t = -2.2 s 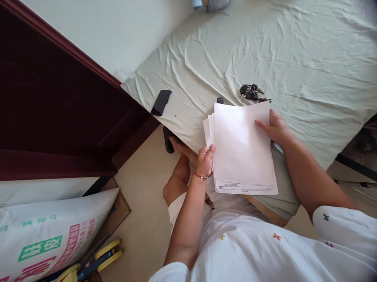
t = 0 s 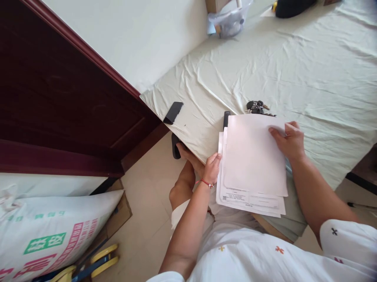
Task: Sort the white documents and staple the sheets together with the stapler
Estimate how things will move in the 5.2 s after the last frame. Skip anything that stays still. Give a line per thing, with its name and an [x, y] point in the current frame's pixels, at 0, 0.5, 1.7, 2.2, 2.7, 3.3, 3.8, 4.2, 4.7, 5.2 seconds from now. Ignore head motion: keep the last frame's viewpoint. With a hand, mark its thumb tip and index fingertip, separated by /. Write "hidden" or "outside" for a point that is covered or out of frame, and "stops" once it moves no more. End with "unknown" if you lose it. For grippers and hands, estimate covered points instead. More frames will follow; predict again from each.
stack of white paper sheets: [254, 162] [251, 164] [255, 161] [260, 170] [249, 174] [264, 185] [264, 183] [264, 189] stops
left hand: [223, 153]/[223, 160] [222, 153]/[222, 160] [225, 152]/[224, 160] [225, 152]/[224, 159] [221, 149]/[223, 159] [238, 171]/[241, 174] [243, 155]/[244, 155] [250, 172]/[250, 165] [252, 167]/[251, 165] [248, 159]/[251, 161]

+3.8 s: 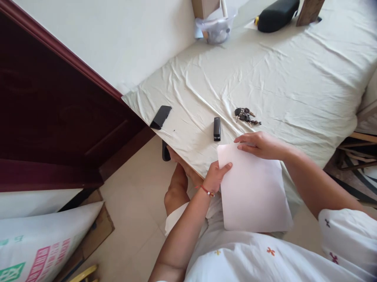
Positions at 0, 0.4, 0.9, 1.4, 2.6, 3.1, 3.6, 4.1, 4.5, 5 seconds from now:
stack of white paper sheets: [253, 188] [253, 194] [254, 193] [254, 193] [244, 184] [234, 161] [246, 141] [244, 158] [246, 187] [249, 185]
left hand: [234, 163]/[234, 161] [241, 179]/[240, 171] [242, 173]/[241, 170] [239, 166]/[241, 166] [226, 175]/[227, 171] [219, 164]/[218, 158] [229, 163]/[224, 152] [226, 166]/[227, 163] [213, 154]/[208, 135] [212, 147]/[210, 147]
right hand: [238, 146]/[234, 146] [237, 153]/[234, 154] [236, 153]/[232, 149] unknown

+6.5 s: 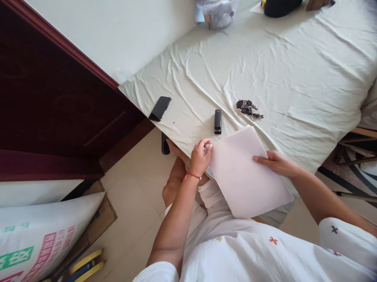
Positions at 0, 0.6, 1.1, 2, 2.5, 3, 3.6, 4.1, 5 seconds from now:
stack of white paper sheets: [246, 172] [220, 176] [225, 167] [232, 160] [248, 135] [249, 146] [249, 167] [246, 172] [246, 173]
left hand: [215, 144]/[213, 142] [187, 159]/[189, 161] [191, 168]/[192, 168] [202, 171]/[204, 170] [212, 165]/[215, 149] [222, 159]/[217, 151] [223, 157]/[222, 142] [224, 149]/[218, 142] [221, 144]/[219, 138]
right hand: [252, 159]/[257, 169] [249, 161]/[251, 161] [246, 146]/[245, 147] [244, 158]/[246, 152] [264, 140]/[261, 125] [256, 151]/[253, 146] [261, 159]/[259, 160] [260, 157]/[259, 162] [259, 152]/[254, 154]

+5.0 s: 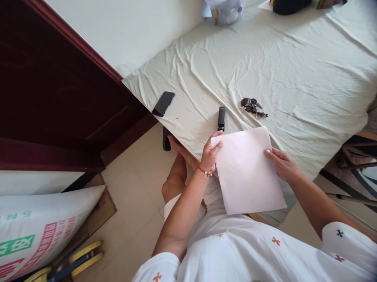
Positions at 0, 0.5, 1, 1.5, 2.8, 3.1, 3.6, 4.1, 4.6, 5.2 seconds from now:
stack of white paper sheets: [248, 171] [250, 173] [250, 166] [248, 163] [247, 160] [245, 161] [247, 152] [242, 137] [240, 138] [244, 133]
left hand: [225, 141]/[222, 135] [224, 137]/[223, 141] [219, 133]/[217, 137] [218, 130]/[216, 131] [216, 131]/[228, 129] [216, 131]/[227, 126] [200, 137]/[212, 139] [220, 146]/[220, 145] [219, 144]/[218, 146] [221, 146]/[220, 148]
right hand: [263, 151]/[257, 153] [262, 152]/[259, 154] [261, 144]/[259, 147] [259, 141]/[260, 145] [262, 143]/[259, 145] [259, 142]/[261, 148] [265, 136]/[263, 142] [261, 123]/[256, 125] [259, 127]/[260, 129] [265, 124]/[267, 125]

